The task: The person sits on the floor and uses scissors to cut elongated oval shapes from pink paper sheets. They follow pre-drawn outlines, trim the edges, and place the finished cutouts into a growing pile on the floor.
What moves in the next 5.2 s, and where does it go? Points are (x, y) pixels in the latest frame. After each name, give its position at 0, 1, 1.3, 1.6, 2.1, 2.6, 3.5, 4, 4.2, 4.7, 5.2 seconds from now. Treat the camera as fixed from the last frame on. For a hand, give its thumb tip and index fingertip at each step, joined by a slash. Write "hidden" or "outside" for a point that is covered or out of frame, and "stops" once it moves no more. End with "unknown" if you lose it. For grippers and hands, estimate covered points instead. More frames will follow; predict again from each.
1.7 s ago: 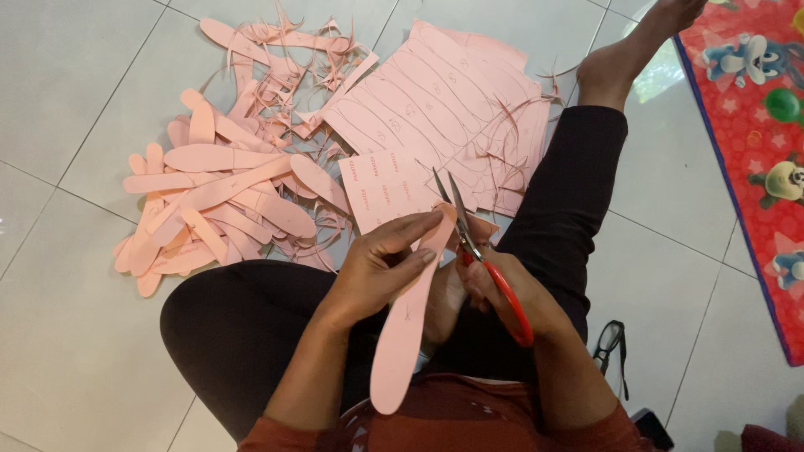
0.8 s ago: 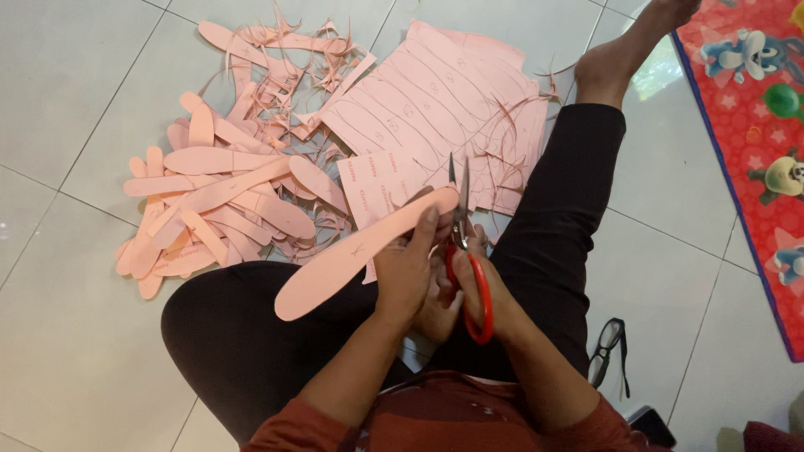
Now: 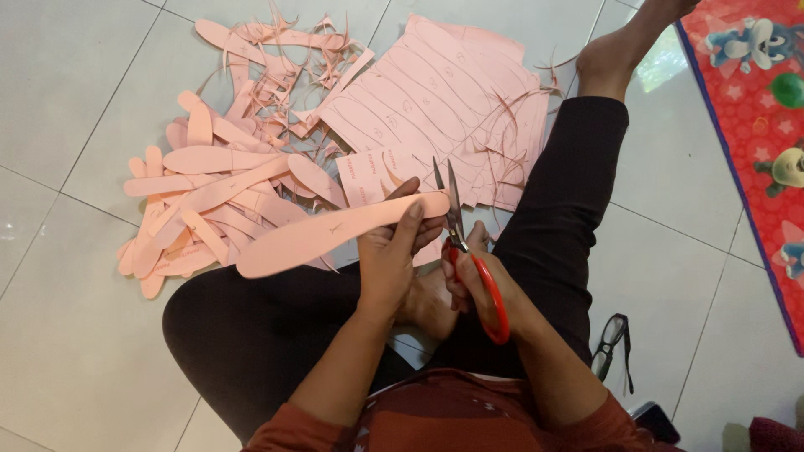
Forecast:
red-handled scissors: (460, 244) (457, 246) (456, 247) (454, 248) (455, 248) (453, 248) (450, 207) (465, 198) (502, 186) (497, 200) (444, 250)
pink elongated oval cutout: (343, 229) (330, 201) (328, 185) (334, 160) (339, 150) (345, 141) (348, 135) (309, 127) (286, 159) stops
pink strip with oval outline: hidden hidden hidden hidden hidden hidden hidden (439, 204) (452, 206) (394, 161) (372, 149)
left hand: (413, 206)/(416, 182) (432, 216)/(412, 180) (424, 213)/(402, 179) (417, 208)/(390, 177) (425, 211)/(399, 175) (421, 212)/(395, 172) (404, 206)/(392, 174) (368, 189)/(349, 174) (404, 205)/(372, 173) (418, 217)/(407, 192) (404, 212)/(394, 181)
right hand: (463, 255)/(448, 278) (457, 258)/(444, 273) (456, 262)/(455, 285) (456, 264)/(458, 288) (455, 263)/(453, 281) (454, 266)/(460, 284) (433, 249)/(466, 228) (461, 223)/(476, 212) (465, 222)/(479, 215) (485, 213)/(472, 217) (445, 274)/(434, 271)

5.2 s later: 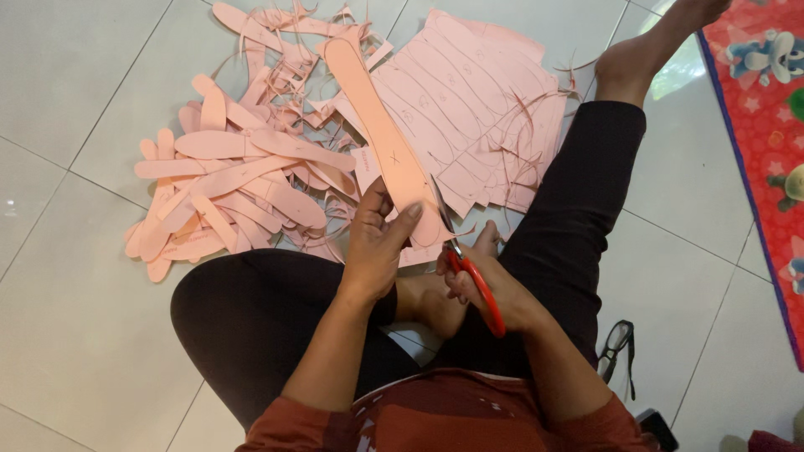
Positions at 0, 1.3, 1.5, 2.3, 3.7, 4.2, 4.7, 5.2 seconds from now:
red-handled scissors: (454, 249) (455, 250) (468, 252) (463, 253) (465, 254) (462, 254) (474, 256) (474, 263)
pink strip with oval outline: (387, 143) (390, 145) (418, 156) (410, 162) (423, 186) (427, 205) (444, 224) (446, 222)
left hand: (416, 208)/(407, 176) (411, 196)/(390, 156) (429, 216)/(411, 178) (421, 203)/(400, 162) (431, 213)/(417, 179) (425, 210)/(411, 172) (442, 222)/(434, 187) (441, 220)/(426, 180)
right hand: (454, 272)/(442, 269) (451, 274)/(456, 275) (454, 270)/(446, 247) (456, 270)/(456, 271) (462, 265)/(457, 264) (440, 284)/(444, 262) (462, 265)/(453, 242) (457, 273)/(448, 260)

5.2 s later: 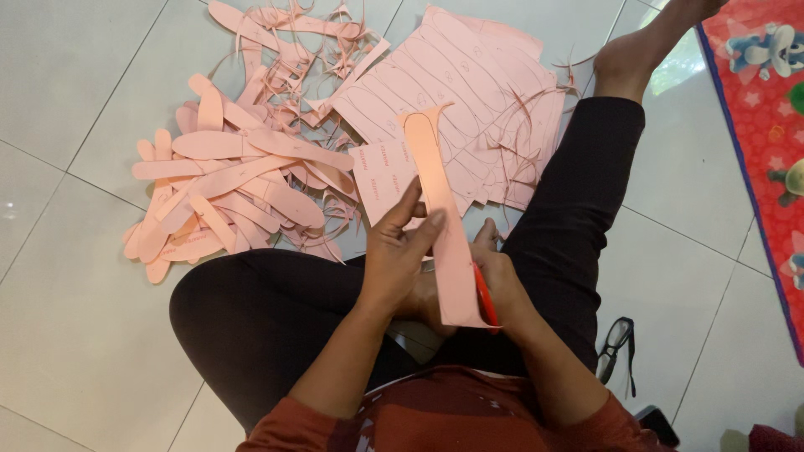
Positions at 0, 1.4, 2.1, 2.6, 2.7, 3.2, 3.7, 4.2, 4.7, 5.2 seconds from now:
red-handled scissors: (474, 261) (470, 279) (478, 280) (492, 285) (493, 284) (482, 277) (490, 279) (481, 272) stops
pink strip with oval outline: (445, 220) (440, 262) (456, 274) (470, 287) (471, 287) (468, 309) (477, 319) (466, 313) (464, 328) (445, 327)
left hand: (439, 218)/(424, 178) (430, 221)/(413, 181) (444, 234)/(426, 184) (465, 246)/(450, 198) (464, 246)/(449, 198) (454, 238)/(436, 206) (464, 248)/(446, 213) (452, 234)/(450, 218) (465, 249)/(456, 240) (456, 248)/(455, 232)
right hand: (456, 271)/(447, 258) (455, 294)/(439, 276) (458, 296)/(449, 275) (461, 301)/(454, 271) (461, 298)/(455, 273) (458, 297)/(457, 244) (461, 303)/(454, 254) (467, 290)/(464, 278) (470, 281)/(459, 239) (473, 287)/(462, 285)

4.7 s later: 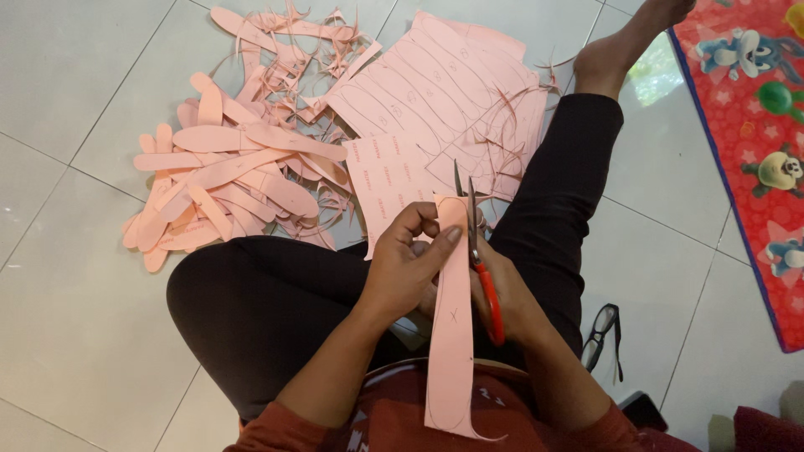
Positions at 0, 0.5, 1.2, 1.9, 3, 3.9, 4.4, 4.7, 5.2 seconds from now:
pink strip with oval outline: (454, 311) (435, 311) (414, 308) (377, 273) (360, 244) (339, 199) (346, 195) (347, 187) (348, 164)
left hand: (454, 234)/(445, 227) (445, 234)/(444, 220) (443, 237)/(445, 222) (403, 202)/(430, 190) (440, 217)/(439, 206) (421, 208)/(419, 191) (440, 216)/(422, 193) (440, 216)/(422, 188) (429, 220)/(414, 184)
right hand: (458, 266)/(448, 227) (462, 274)/(452, 272) (465, 266)/(447, 262) (486, 251)/(467, 279) (476, 254)/(441, 253) (468, 260)/(452, 285) (463, 265)/(434, 238) (471, 266)/(445, 272) (464, 273)/(456, 290)

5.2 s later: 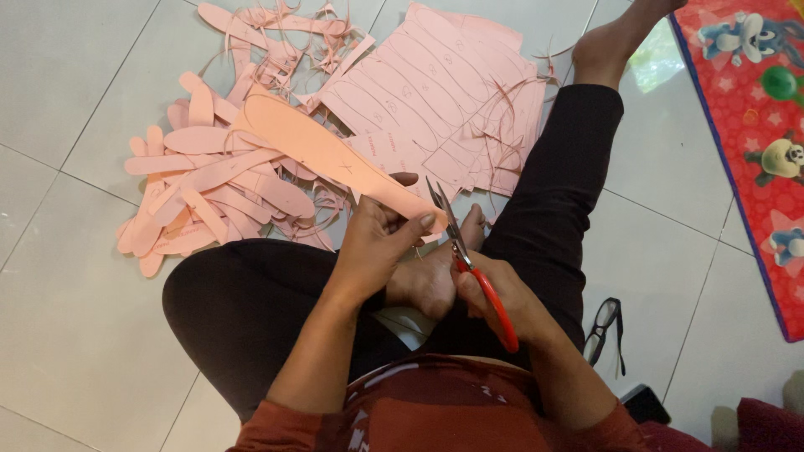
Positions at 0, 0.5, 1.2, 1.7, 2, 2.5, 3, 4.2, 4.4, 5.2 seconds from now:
pink strip with oval outline: (343, 163) (367, 130) (376, 129) (393, 130) (409, 136) (404, 136) (414, 152) (426, 182) (440, 194) (427, 203)
left hand: (427, 218)/(411, 181) (433, 214)/(405, 176) (431, 215)/(411, 170) (429, 208)/(417, 169) (437, 218)/(420, 176) (435, 215)/(417, 175) (427, 208)/(408, 173) (432, 209)/(418, 180) (445, 221)/(433, 189) (422, 196)/(407, 170)
right hand: (464, 272)/(456, 287) (456, 268)/(443, 272) (460, 273)/(456, 289) (449, 275)/(446, 270) (451, 277)/(455, 279) (452, 268)/(457, 284) (450, 273)/(447, 270) (455, 275)/(441, 242) (448, 272)/(445, 215) (449, 276)/(451, 272)

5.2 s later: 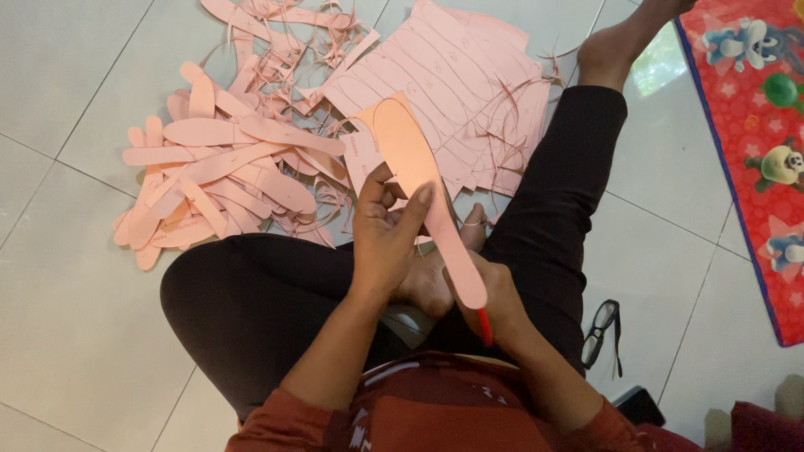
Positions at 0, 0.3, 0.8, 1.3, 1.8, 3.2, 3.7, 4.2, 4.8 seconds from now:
red-handled scissors: (466, 267) (472, 264) (472, 254) (462, 253) (467, 255) (476, 257) stops
pink strip with oval outline: (430, 201) (450, 228) (446, 226) (426, 213) (444, 250) (451, 289) (437, 282) (435, 293) (415, 293)
left hand: (425, 194)/(410, 167) (444, 216)/(433, 188) (442, 212)/(429, 184) (421, 196)/(416, 181) (440, 223)/(422, 177) (451, 226)/(444, 198) (443, 220)/(439, 193) (451, 236)/(451, 211) (441, 240)/(444, 215)
right hand: (449, 274)/(451, 271) (453, 258)/(450, 224) (456, 268)/(446, 245) (458, 270)/(445, 263) (440, 271)/(445, 220) (471, 270)/(452, 229) (464, 262)/(457, 269) (467, 266)/(451, 239) (459, 267)/(451, 254)

